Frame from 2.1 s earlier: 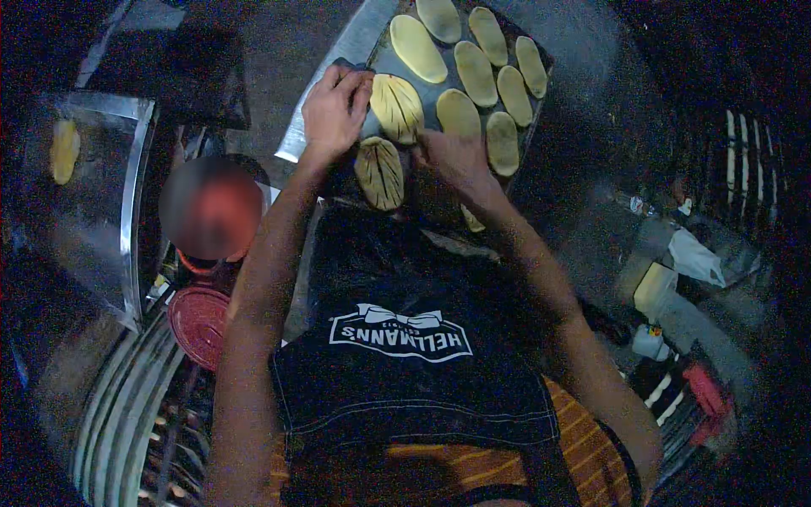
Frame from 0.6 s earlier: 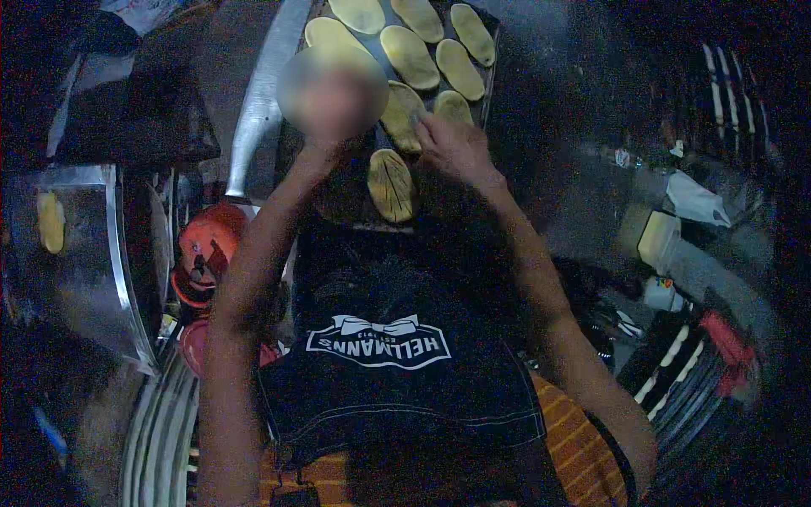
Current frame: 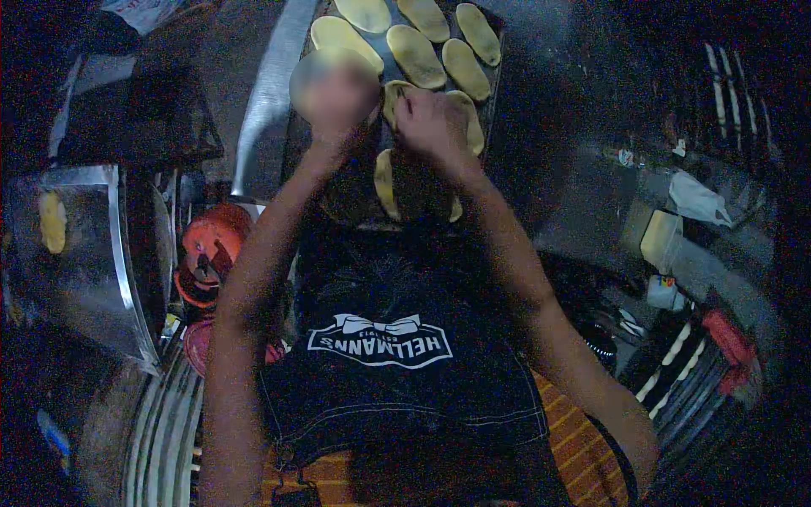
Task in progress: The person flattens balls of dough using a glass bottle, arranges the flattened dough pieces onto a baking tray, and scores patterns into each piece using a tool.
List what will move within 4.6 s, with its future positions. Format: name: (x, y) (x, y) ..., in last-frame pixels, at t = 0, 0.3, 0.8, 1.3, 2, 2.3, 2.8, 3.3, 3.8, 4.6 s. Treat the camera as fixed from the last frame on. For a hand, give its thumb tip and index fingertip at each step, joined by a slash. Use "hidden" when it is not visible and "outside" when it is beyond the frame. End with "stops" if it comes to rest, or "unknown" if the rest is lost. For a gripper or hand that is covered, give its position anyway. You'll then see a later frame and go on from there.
small metal scoring blade: (402, 93) (404, 101) (415, 133) (427, 100) (431, 116) (432, 122) (434, 132) (470, 115) (481, 151) (456, 125)
left hand: (375, 97)/(372, 82) (375, 96)/(372, 80) (375, 100)/(372, 83) (394, 105)/(384, 88) (397, 97)/(380, 77) (401, 99)/(383, 78) (414, 120)/(397, 93) (433, 122)/(429, 98) (435, 108)/(435, 92) (433, 109)/(431, 94)
right hand: (398, 103)/(411, 110) (402, 115)/(419, 121) (409, 148)/(420, 148) (435, 116)/(440, 107) (429, 105)/(436, 102) (432, 113)/(437, 108) (441, 137)/(445, 126) (475, 137)/(481, 132) (482, 157)/(488, 156) (456, 120)/(465, 127)

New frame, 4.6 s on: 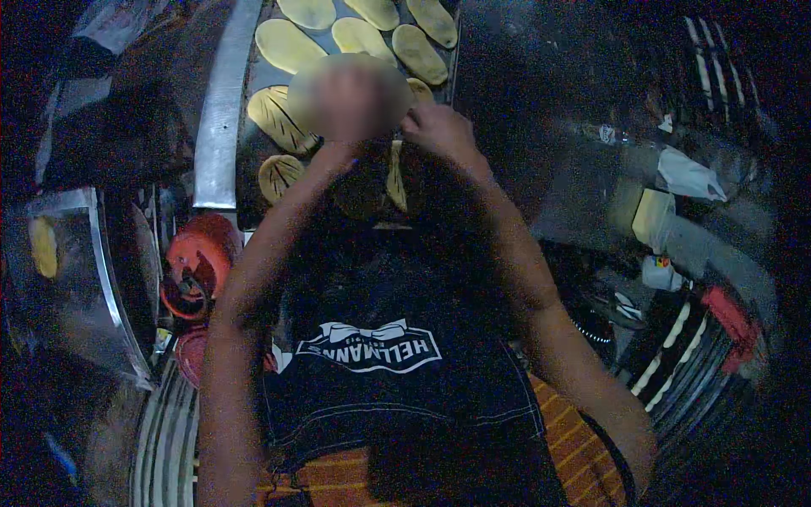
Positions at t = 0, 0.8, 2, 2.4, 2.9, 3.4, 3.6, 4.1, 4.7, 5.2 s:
small metal scoring blade: (411, 113) (443, 139) (428, 102) (441, 130) (447, 141) (422, 146) (392, 131) (278, 23) (323, 62) (263, 38)
left hand: (383, 99)/(379, 84) (384, 96)/(380, 82) (405, 90)/(393, 71) (423, 127)/(409, 97) (418, 133)/(403, 105) (416, 148)/(415, 151) (385, 121)/(385, 125) (258, 41)/(251, 27) (255, 40)/(252, 28) (251, 44)/(251, 32)
right hand: (409, 108)/(421, 115) (439, 145)/(450, 148) (436, 112)/(443, 103) (441, 135)/(448, 129) (450, 155)/(452, 152) (427, 166)/(415, 160) (398, 138)/(388, 133) (289, 35)/(297, 31) (322, 65)/(332, 59) (268, 45)/(283, 45)

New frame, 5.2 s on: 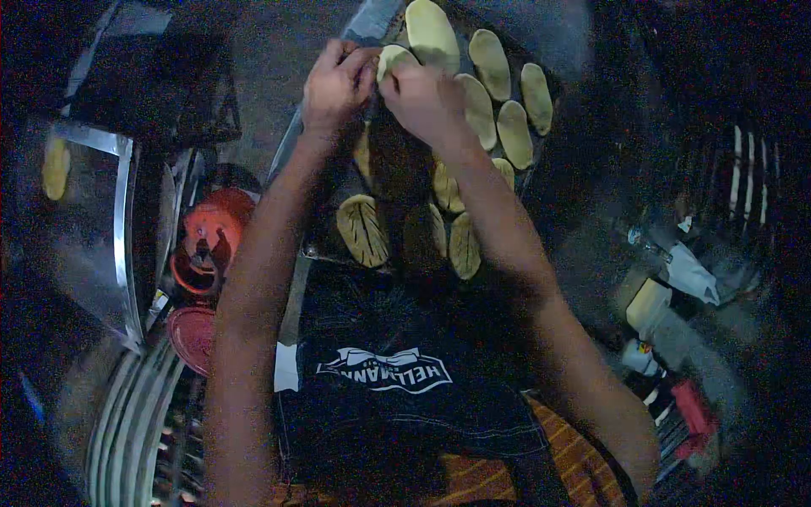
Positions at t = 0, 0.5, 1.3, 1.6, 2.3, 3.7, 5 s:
small metal scoring blade: (388, 68) (398, 82) (421, 127) (435, 69) hidden (440, 131) (470, 89)
left hand: (372, 68)/(375, 53) (371, 69)/(374, 58) (370, 69)/(368, 60) (372, 68)/(371, 58) (375, 68)/(377, 55) (376, 67)/(371, 54) (450, 97)/(452, 79)
right hand: (393, 80)/(404, 84) (401, 96)/(411, 100) (430, 140)/(438, 129) (442, 94)/(449, 77) (429, 68)/(437, 64) (448, 140)/(458, 138) (473, 109)/(478, 112)

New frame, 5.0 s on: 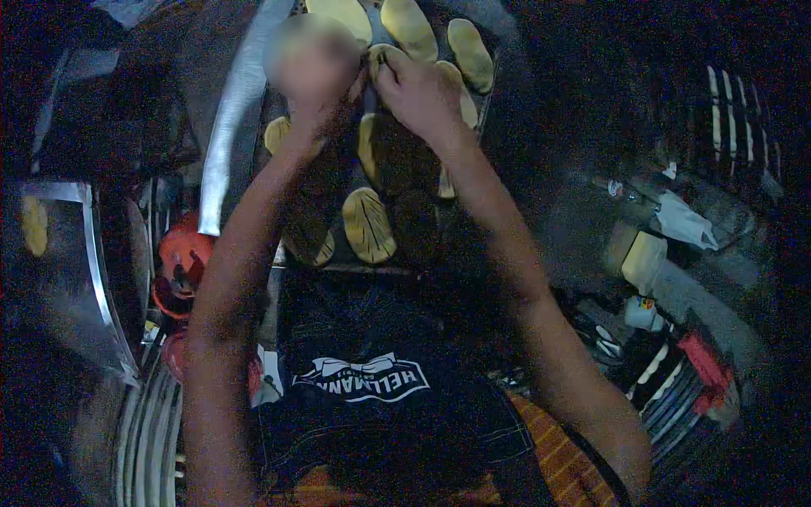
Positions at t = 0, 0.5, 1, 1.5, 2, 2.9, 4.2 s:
small metal scoring blade: (381, 56) (380, 63) (410, 97) (413, 117) (414, 64) (418, 74) (429, 73)
left hand: (362, 69)/(360, 50) (363, 68)/(361, 49) (366, 69)/(364, 50) (375, 84)/(372, 63) (319, 96)/(313, 74) (271, 115)/(262, 105) (250, 115)/(240, 108)
right hand: (387, 75)/(397, 78) (386, 73)/(396, 74) (405, 98)/(418, 104) (417, 129)/(428, 130) (426, 72)/(429, 64) (428, 87)/(435, 83) (436, 85)/(444, 80)

